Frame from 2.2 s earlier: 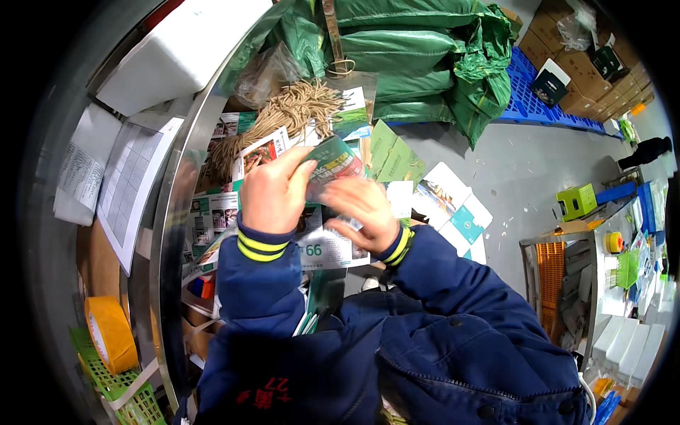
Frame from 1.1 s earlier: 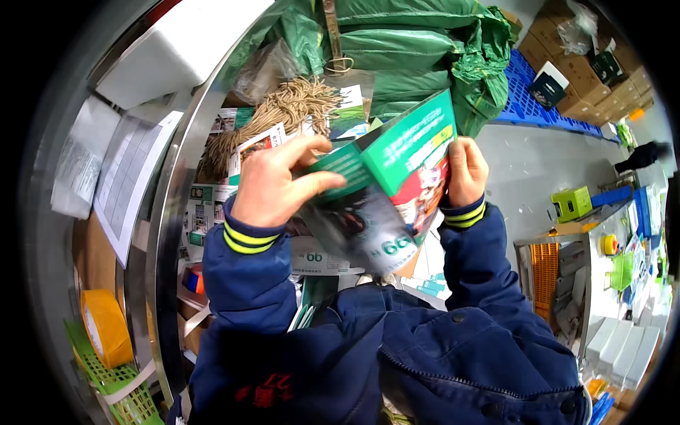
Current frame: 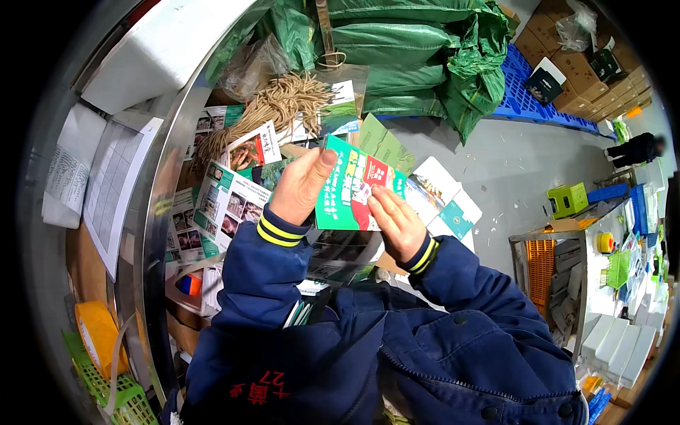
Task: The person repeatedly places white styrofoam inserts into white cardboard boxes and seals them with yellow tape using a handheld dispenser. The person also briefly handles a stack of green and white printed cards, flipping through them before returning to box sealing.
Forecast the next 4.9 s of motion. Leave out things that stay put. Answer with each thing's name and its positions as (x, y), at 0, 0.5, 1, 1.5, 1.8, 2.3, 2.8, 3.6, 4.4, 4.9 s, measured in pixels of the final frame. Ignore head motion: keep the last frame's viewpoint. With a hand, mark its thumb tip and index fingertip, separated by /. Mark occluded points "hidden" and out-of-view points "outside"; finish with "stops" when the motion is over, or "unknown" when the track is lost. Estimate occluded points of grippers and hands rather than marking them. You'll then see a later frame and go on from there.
green and white folding brochure: (356, 197) (355, 229) (371, 203) (347, 242) (357, 208) (338, 224) (365, 219) (372, 353) hidden hidden
green and white folding brochure: hidden hidden hidden hidden hidden hidden hidden (407, 274) (316, 262) (409, 275)
left hand: (330, 154)/(339, 163) (335, 194)/(335, 194) (332, 206)/(334, 197) (330, 198)/(318, 195) (313, 202)/(312, 199) (326, 202)/(331, 194) (324, 197)/(329, 185) (429, 199)/(434, 183) (351, 316)/(352, 314) (390, 314)/(390, 296)
right hand: (386, 219)/(375, 196) (386, 214)/(392, 213) (410, 173)/(408, 176) (374, 221)/(352, 221) (411, 208)/(402, 200) (359, 236)/(357, 205) (417, 227)/(411, 209) (374, 352)/(369, 351) (328, 260)/(328, 259) (396, 313)/(397, 311)

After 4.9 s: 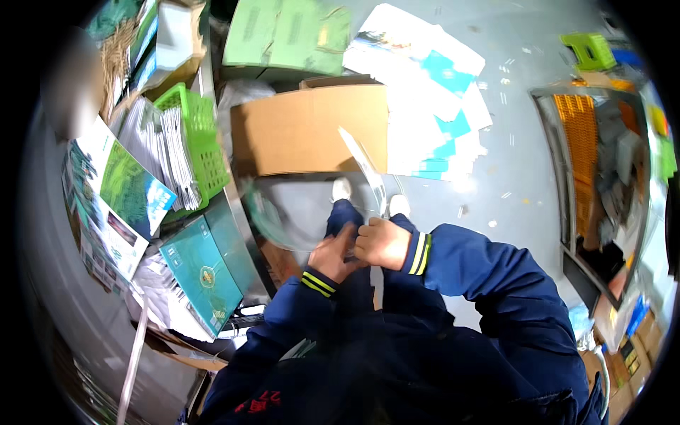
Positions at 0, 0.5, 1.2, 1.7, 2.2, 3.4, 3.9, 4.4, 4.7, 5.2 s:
green and white folding brochure: (356, 197) (555, 318) (567, 405) (575, 405) (571, 404) (629, 343) (654, 307) (663, 282) hidden hidden
left hand: (360, 259)/(351, 229) (496, 283)/(500, 275) (573, 383)/(573, 382) (582, 390)/(582, 390) (579, 388)/(579, 388) (636, 341)/(635, 339) (656, 309)/(656, 307) unknown
right hand: (367, 256)/(368, 253) (584, 317)/(586, 310) (563, 414)/(568, 413) (566, 405)/(570, 405) (566, 409)/(571, 409) (626, 345)/(626, 345) (657, 308)/(656, 307) (665, 281)/(665, 279) unknown

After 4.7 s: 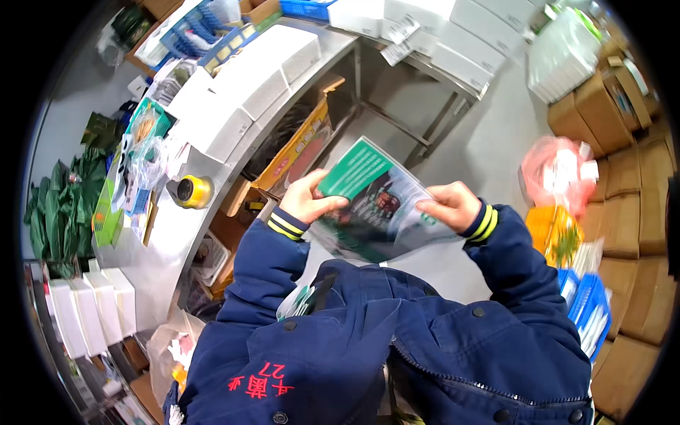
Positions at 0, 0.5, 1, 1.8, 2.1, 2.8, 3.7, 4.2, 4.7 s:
green and white folding brochure: (377, 202) (331, 93) (314, 56) (279, 70) (299, 79) (276, 82) (254, 103) (262, 76) outside
left hand: (344, 196)/(344, 186) (310, 85)/(315, 83) (306, 57)/(303, 52) (252, 69)/(252, 71) (274, 71)/(261, 73) (252, 100)/(253, 103) (216, 114)/(214, 112) (223, 99)/(230, 100) (273, 48)/(270, 48)
right hand: (417, 213)/(410, 208) (361, 125)/(345, 109) (333, 61)/(329, 51) (284, 58)/(278, 55) (286, 79)/(285, 89) (302, 45)/(284, 47) (277, 80)/(279, 85) (279, 33)/(263, 21) (290, 7)/(288, 6)

